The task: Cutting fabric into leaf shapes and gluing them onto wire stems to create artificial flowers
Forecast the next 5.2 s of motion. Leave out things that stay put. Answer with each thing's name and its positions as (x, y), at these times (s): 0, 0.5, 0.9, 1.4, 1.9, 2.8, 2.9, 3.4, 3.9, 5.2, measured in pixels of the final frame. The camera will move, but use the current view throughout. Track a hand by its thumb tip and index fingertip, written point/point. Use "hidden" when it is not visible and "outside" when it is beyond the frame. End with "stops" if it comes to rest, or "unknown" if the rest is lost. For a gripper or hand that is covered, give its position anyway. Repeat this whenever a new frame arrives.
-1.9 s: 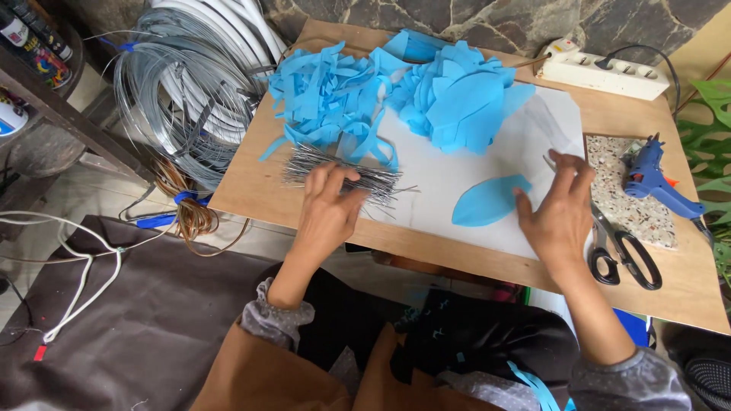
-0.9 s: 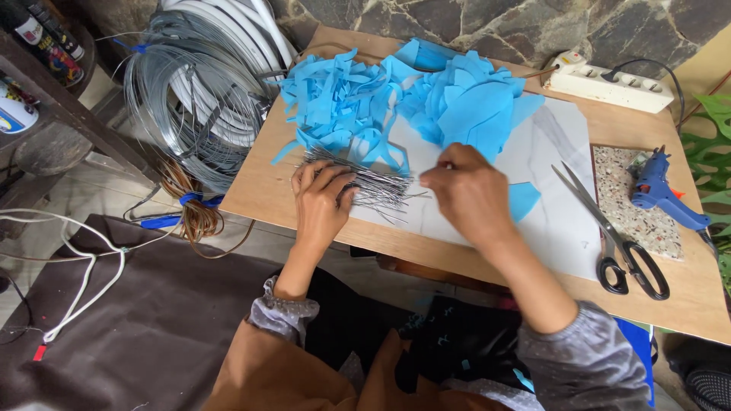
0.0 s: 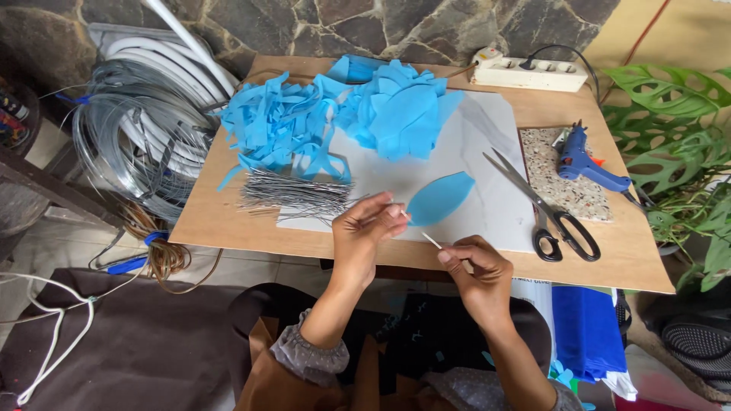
thin wire stem: (425, 235) (404, 221) (416, 233) (422, 238) (422, 244) (426, 248) (426, 248) (422, 249) (419, 250) (532, 200)
left hand: (396, 208)/(389, 195) (418, 226)/(414, 221) (422, 241)/(422, 226) (426, 238)/(425, 225) (426, 239)/(426, 228) (433, 236)/(430, 223) (429, 232)/(427, 217) (416, 219)/(417, 206) (413, 217)/(413, 209) (472, 225)/(447, 193)
right hand: (440, 254)/(439, 251) (423, 254)/(426, 252) (437, 273)/(436, 280) (437, 272)/(436, 276) (437, 270)/(438, 261) (439, 264)/(430, 271) (438, 266)/(430, 272) (433, 267)/(425, 270) (431, 267)/(422, 268) (550, 246)/(552, 245)

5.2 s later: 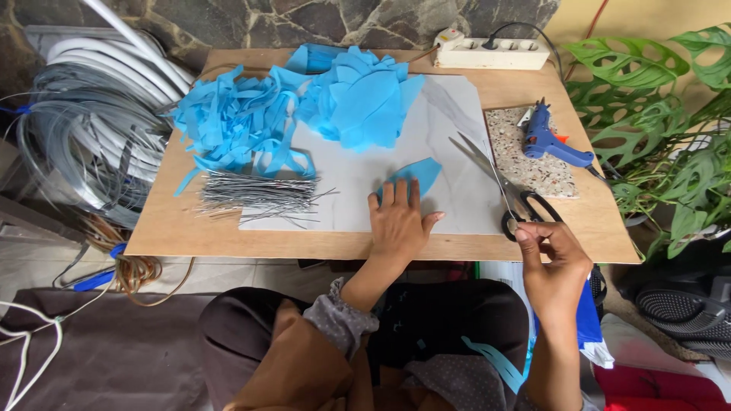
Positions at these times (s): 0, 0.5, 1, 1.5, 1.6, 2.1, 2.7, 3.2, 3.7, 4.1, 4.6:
thin wire stem: (498, 183) (452, 188) (429, 194) stops
blue hot glue gun: (545, 137) (545, 137) (545, 137) (545, 137) (545, 137) (545, 137) (548, 127) (592, 72) (423, 130) (418, 135) (417, 136)
left hand: (442, 213)/(416, 182) (418, 213)/(417, 193) (420, 215)/(409, 189) (427, 215)/(414, 179) (427, 215)/(414, 180) (423, 214)/(411, 182) (423, 213)/(420, 187) (419, 208)/(412, 181) (415, 207)/(412, 182) stops
right hand: (517, 229)/(519, 228) (481, 218)/(477, 215) (456, 216)/(446, 211) (451, 214)/(441, 211) (451, 215)/(442, 210) (465, 229)/(457, 222) (564, 162)/(572, 123) (584, 103)/(599, 97) (430, 147)/(452, 154) (423, 150)/(449, 158) (421, 152)/(448, 158)

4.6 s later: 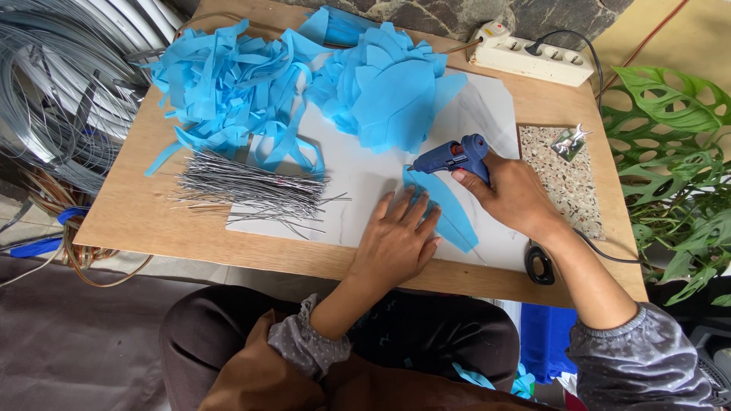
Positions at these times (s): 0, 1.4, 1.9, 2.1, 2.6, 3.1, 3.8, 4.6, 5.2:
blue hot glue gun: (457, 156) (460, 166) (467, 167) (468, 172) (467, 172) (468, 174) (471, 173) (469, 173) (476, 184)
right hand: (458, 176)/(484, 185) (463, 186)/(492, 195) (469, 190)/(499, 197) (472, 193)/(502, 202) (472, 193)/(498, 203) (472, 193)/(498, 203) (473, 194)/(499, 200) (473, 197)/(497, 204) (481, 203)/(502, 212)

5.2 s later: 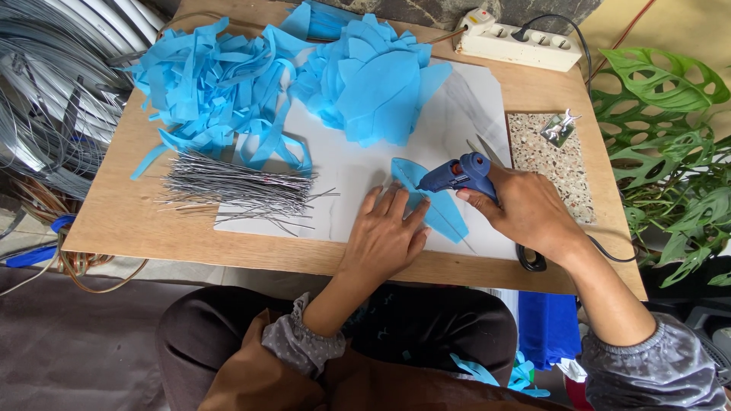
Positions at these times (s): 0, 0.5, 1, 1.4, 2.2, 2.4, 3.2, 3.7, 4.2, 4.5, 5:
blue hot glue gun: (460, 175) (461, 174) (468, 178) (527, 183) (561, 144) (567, 141) stops
narrow blue fabric strip: hidden hidden hidden hidden hidden hidden (486, 370) (537, 336) (469, 217) (434, 183) (430, 182)
right hand: (467, 193)/(489, 202) (468, 196)/(489, 199) (472, 201)/(491, 194) (549, 203)/(553, 176) (580, 171)/(591, 142) (583, 252)/(579, 240) (481, 360)/(480, 353) (533, 322)/(534, 315) (457, 196)/(465, 186) (412, 153)/(420, 147) (405, 152)/(417, 143)

